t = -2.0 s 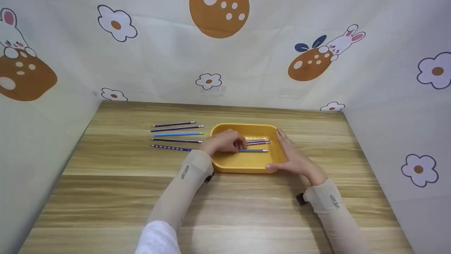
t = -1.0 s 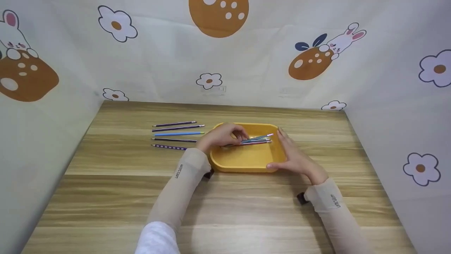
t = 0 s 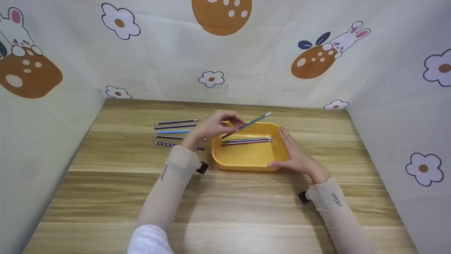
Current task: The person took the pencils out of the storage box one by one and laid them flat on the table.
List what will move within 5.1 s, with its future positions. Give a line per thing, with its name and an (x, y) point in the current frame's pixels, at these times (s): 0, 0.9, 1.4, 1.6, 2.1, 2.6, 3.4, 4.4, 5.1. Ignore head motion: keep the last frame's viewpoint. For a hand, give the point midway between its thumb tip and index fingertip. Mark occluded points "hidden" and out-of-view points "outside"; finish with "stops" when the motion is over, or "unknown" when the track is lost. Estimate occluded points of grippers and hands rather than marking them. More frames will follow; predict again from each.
teal pencil: (246, 126) (198, 127) (183, 143) (180, 149) (177, 154) stops
left hand: (239, 129) (189, 132) (174, 145) (171, 151) (168, 155) (169, 154) (177, 150) (191, 145) (209, 141)

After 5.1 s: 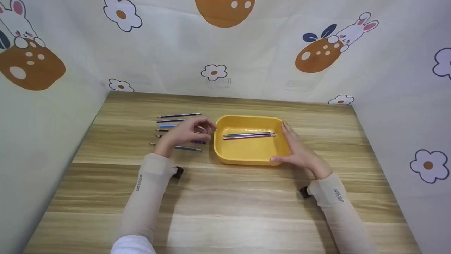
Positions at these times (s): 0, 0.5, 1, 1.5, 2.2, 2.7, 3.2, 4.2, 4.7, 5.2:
pink patterned pencil: (249, 137) (249, 137) (249, 137) (249, 137) (249, 137) (249, 139) (251, 140) (254, 135) (255, 131) (257, 127)
left hand: (211, 135) (228, 134) (240, 135) (247, 138) (245, 141) (245, 140) (245, 141) (246, 137) (247, 135) (245, 131)

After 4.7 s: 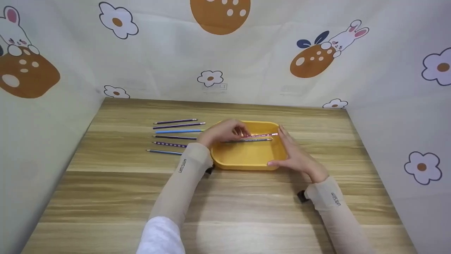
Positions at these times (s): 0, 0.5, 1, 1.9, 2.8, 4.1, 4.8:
pink patterned pencil: (252, 136) (253, 132) (248, 128) (208, 131) (173, 158) (170, 160) (169, 160)
left hand: (244, 140) (242, 136) (236, 131) (195, 136) (164, 160) (167, 159) (180, 153)

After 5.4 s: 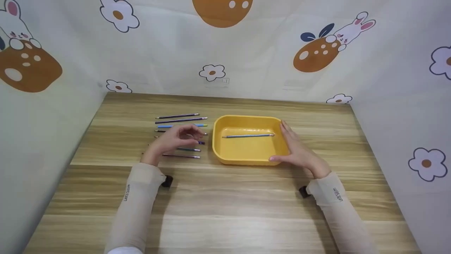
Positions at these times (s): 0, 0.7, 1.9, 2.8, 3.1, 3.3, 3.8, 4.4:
blue patterned pencil: (248, 136) (248, 136) (248, 136) (248, 139) (248, 140) (249, 140) (254, 136) (252, 125)
left hand: (198, 140) (226, 131) (244, 135) (240, 142) (240, 142) (241, 143) (244, 139) (238, 129)

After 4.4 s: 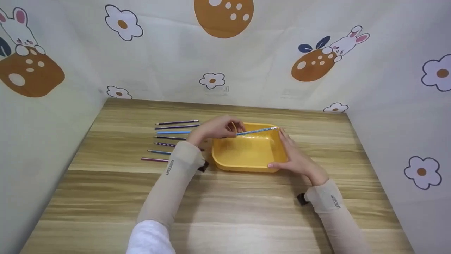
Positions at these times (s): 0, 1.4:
blue patterned pencil: (251, 132) (170, 172)
left hand: (238, 136) (158, 173)

